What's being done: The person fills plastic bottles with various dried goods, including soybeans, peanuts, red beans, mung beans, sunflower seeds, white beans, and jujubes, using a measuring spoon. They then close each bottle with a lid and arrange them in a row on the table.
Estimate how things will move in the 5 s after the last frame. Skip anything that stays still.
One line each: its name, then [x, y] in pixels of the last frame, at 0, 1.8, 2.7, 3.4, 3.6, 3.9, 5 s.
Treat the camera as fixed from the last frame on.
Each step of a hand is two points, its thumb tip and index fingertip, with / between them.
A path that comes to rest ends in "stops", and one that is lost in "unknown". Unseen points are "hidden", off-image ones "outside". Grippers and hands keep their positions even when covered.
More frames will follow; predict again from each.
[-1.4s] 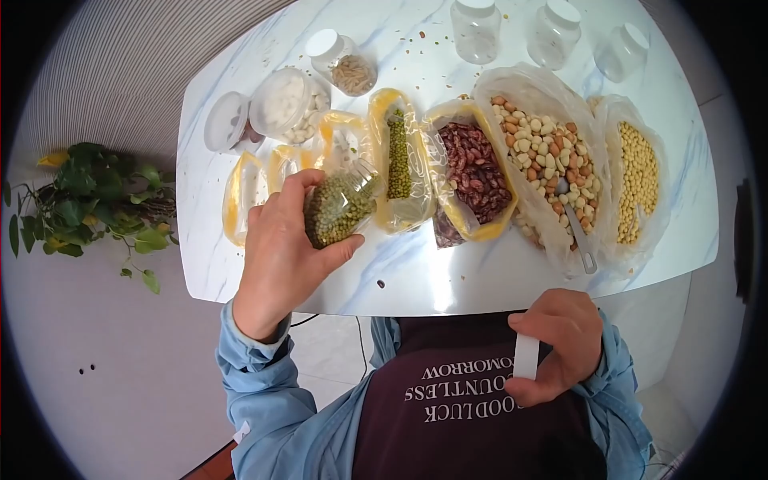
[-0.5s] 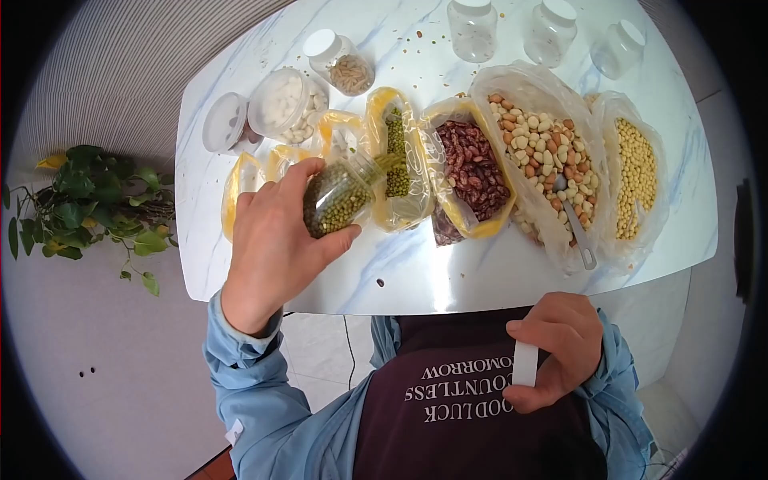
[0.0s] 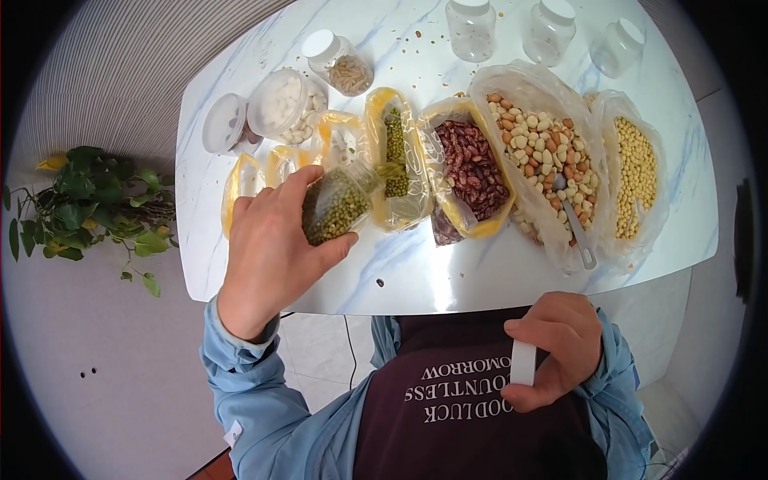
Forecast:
clear plastic bottle (mung beans): [337, 200] [352, 183] [358, 179] [368, 156] [370, 150] [366, 164] [374, 143]
left hand: [340, 246]/[311, 177] [337, 226]/[328, 151] [337, 222]/[334, 149] [344, 199]/[347, 127] [346, 190]/[347, 119] [339, 206]/[344, 133] [337, 180]/[349, 114]

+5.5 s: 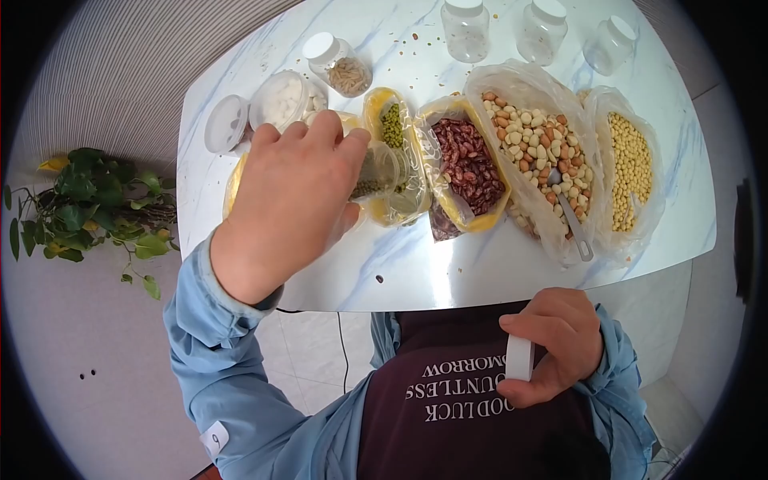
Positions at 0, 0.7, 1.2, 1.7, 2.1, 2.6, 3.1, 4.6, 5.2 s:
clear plastic bottle (mung beans): [376, 169] [375, 130] [380, 157] [381, 163] [387, 170] [394, 178] [390, 163] [363, 155] [345, 163]
left hand: [334, 205]/[354, 136] [331, 162]/[353, 99] [322, 179]/[363, 121] [317, 183]/[362, 128] [323, 195]/[371, 137] [330, 189]/[375, 147] [354, 176]/[398, 142] [343, 195]/[364, 111] [344, 211]/[331, 128]

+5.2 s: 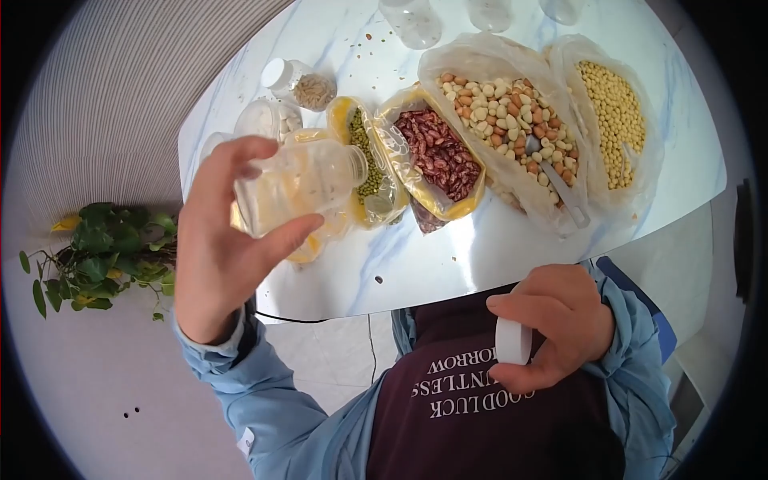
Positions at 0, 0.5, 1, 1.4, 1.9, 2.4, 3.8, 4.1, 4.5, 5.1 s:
clear plastic bottle (mung beans): [300, 182] [408, 315] [442, 350] [455, 343] [415, 272] [373, 245] [360, 43] stops
white bottle cap: [512, 341] [472, 326] [456, 394] [488, 354] [403, 290] [315, 250] [336, 21] stops
left hand: [310, 225]/[276, 156] [381, 346]/[382, 275] [397, 344]/[424, 321] [422, 373]/[396, 386] [373, 335]/[326, 305] [325, 306]/[264, 284] [336, 182]/[326, 200] [327, 181]/[317, 195] [324, 181]/[316, 195] [338, 401]/[306, 401]
right hand: [490, 363]/[493, 306] [475, 349]/[452, 315] [460, 394]/[430, 387] [458, 374]/[460, 338] [390, 384]/[337, 246] [289, 299]/[293, 234] [395, 147]/[382, 152] [392, 146]/[393, 144] [400, 144]/[396, 145] [273, 70]/[268, 51]

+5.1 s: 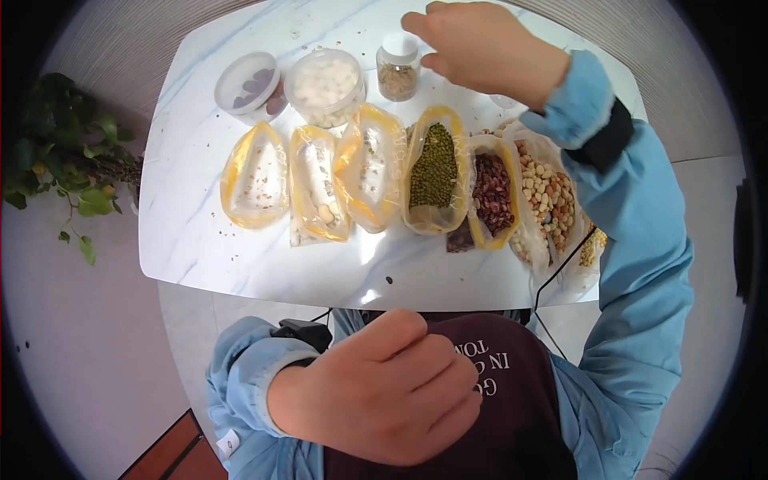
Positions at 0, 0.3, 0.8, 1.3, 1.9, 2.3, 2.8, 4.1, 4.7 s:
clear plastic bottle (sunflower seeds): [397, 71] [394, 75] [397, 151] [502, 356] [422, 319] [343, 276] [339, 200] [345, 174] [358, 175]
white bottle cap: [398, 46] [407, 61] [438, 125] [556, 374] [487, 320] [523, 286] [520, 280] hidden [514, 292]
left hand: [463, 388]/[442, 394] [424, 344]/[407, 346] [399, 278]/[340, 205] [472, 393]/[500, 335] [409, 350]/[425, 288] [315, 307]/[330, 233] [349, 216]/[312, 182] [368, 192]/[323, 153] [380, 204]/[376, 140]
right hand: [444, 56]/[448, 37] [389, 67]/[385, 43] [416, 169]/[424, 91] [509, 401]/[551, 342] [466, 343]/[470, 291] [494, 317]/[519, 273] [495, 316]/[516, 262] unknown

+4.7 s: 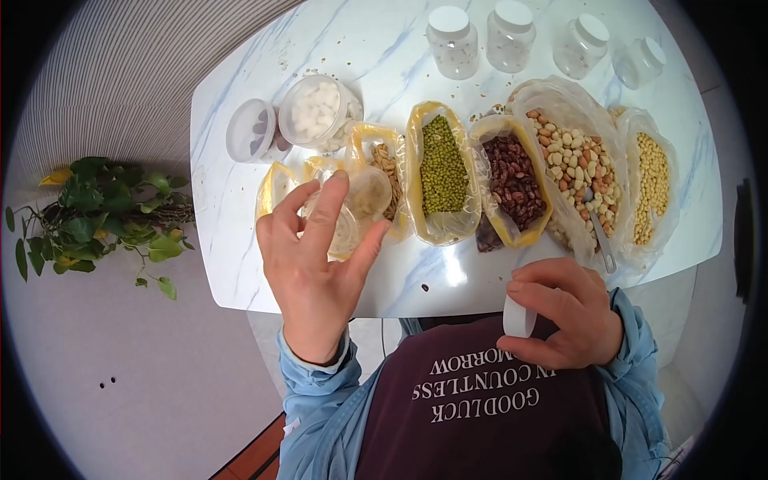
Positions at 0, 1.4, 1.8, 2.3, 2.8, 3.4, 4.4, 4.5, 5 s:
clear plastic bottle (sunflower seeds): [352, 205] [355, 199] [338, 196] [363, 248] [444, 313] [442, 346] [452, 309] [437, 305] [351, 55]
white bottle cap: [518, 314] [518, 318] [517, 319] [519, 315] [510, 335] [504, 359] [502, 334] [489, 336] [316, 30]
left hand: [376, 230]/[342, 177] [368, 233]/[355, 184] [353, 227]/[316, 177] [305, 275]/[287, 213] [398, 316]/[400, 253] [428, 360]/[426, 303] [449, 317]/[454, 278] [435, 310]/[431, 270] [379, 91]/[342, 34]
right hand: [501, 343]/[507, 289] [500, 346]/[507, 292] [497, 346]/[506, 294] [501, 337]/[513, 287] [510, 342]/[497, 331] [500, 370]/[503, 339] [494, 357]/[509, 296] [492, 364]/[510, 294] [507, 343]/[510, 310]

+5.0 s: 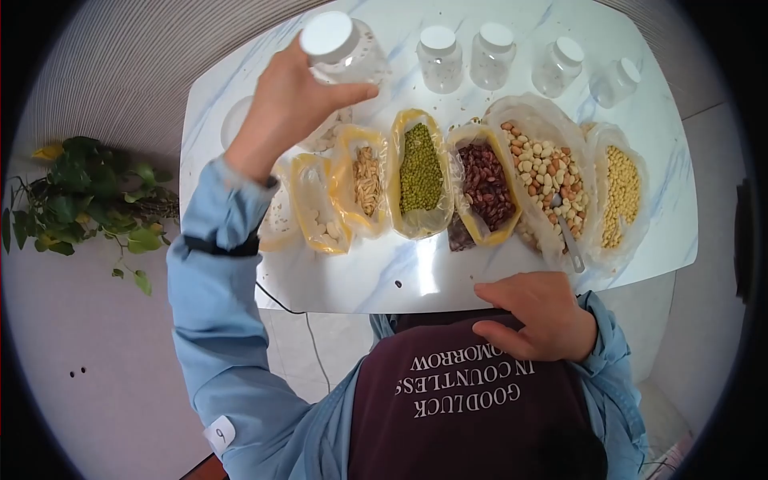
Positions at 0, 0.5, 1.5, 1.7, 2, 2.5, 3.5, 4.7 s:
clear plastic bottle (sunflower seeds): [352, 60] [392, 62] stops
white bottle cap: [328, 35] [383, 39] [378, 44] stops
round clear tub of white beans: [326, 130] [326, 130] [297, 104] [251, 153] [418, 308] [451, 310] [420, 317] [267, 243]
round translucent tub lid: [305, 108] [305, 108] [286, 95] [236, 151] [405, 315] [438, 315] [419, 333] [458, 324]
left hand: [370, 94]/[345, 42] [406, 90]/[365, 57] [318, 116]/[279, 66] [293, 177]/[236, 83] [406, 365]/[404, 270] [327, 376]/[336, 226] [380, 275]/[437, 263] [216, 248]/[261, 215]
right hand: [477, 326]/[480, 291] [479, 324]/[484, 297] [471, 332]/[470, 305] [467, 338]/[468, 290] [447, 370]/[444, 282] [430, 370]/[460, 272] [415, 372]/[376, 325] [441, 364]/[438, 316]

